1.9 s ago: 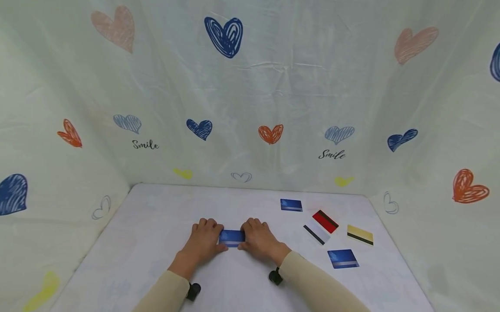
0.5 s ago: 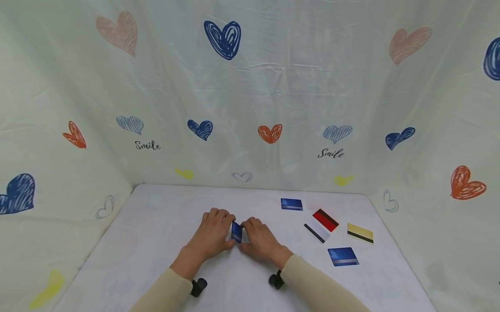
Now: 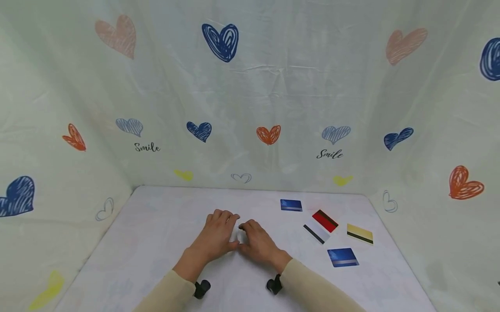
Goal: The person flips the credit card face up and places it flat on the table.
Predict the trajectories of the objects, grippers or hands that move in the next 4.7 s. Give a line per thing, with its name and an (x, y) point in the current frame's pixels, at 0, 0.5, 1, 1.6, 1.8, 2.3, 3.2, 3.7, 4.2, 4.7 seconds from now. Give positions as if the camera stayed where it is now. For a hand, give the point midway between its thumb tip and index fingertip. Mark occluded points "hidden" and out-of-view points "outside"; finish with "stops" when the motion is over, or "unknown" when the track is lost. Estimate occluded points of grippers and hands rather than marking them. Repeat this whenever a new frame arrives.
left hand: (235, 233) (236, 238) (236, 238) (230, 237) (228, 237) (226, 236) (220, 239) (220, 240) (223, 247) (226, 253)
right hand: (236, 239) (235, 240) (235, 241) (236, 240) (236, 238) (237, 236) (237, 237) (237, 238) (238, 243) (232, 251)

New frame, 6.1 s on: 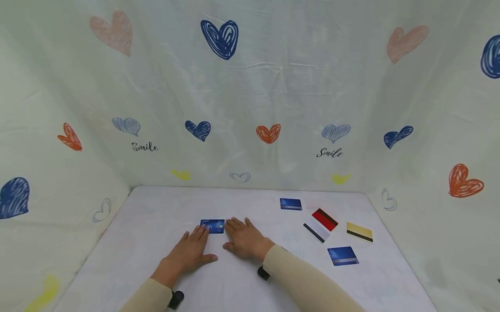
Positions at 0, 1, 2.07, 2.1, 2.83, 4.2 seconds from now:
blue credit card: (291, 204) (290, 204) (274, 215) (274, 216) (253, 233) (247, 244)
left hand: (208, 246) (208, 246) (211, 246) (212, 246) (249, 258) (236, 248)
right hand: (221, 237) (294, 218) (278, 231) (277, 232) (257, 253) (251, 245)

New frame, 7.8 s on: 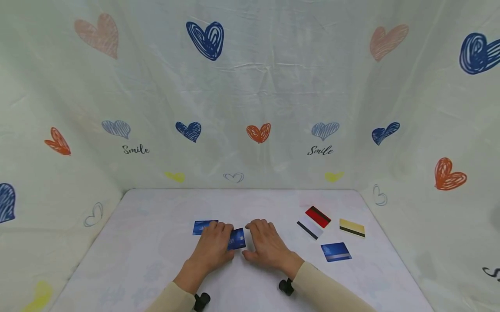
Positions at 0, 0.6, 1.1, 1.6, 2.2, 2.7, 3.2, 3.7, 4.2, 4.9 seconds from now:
blue credit card: (236, 239) (237, 241) (235, 242) (237, 244) (236, 245) (230, 246) (213, 246) (205, 246) stops
left hand: (230, 244) (228, 245) (224, 246) (225, 247) (227, 254) (231, 265) (214, 267) unknown
right hand: (241, 243) (242, 244) (242, 245) (243, 246) (243, 250) (236, 261) (219, 262) (211, 261) unknown

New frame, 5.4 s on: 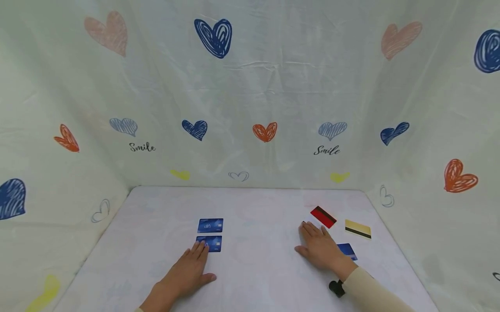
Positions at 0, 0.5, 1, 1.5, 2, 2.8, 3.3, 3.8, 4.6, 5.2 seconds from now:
white card with black stripe: (315, 227) (315, 227) (303, 228) (275, 235) (256, 241) (252, 247) (253, 247) (253, 248) (252, 246) (254, 241)
right hand: (297, 241) (318, 243) (301, 251) (268, 262) (251, 257) (260, 263) (258, 248) (259, 251) (259, 248) (254, 246)

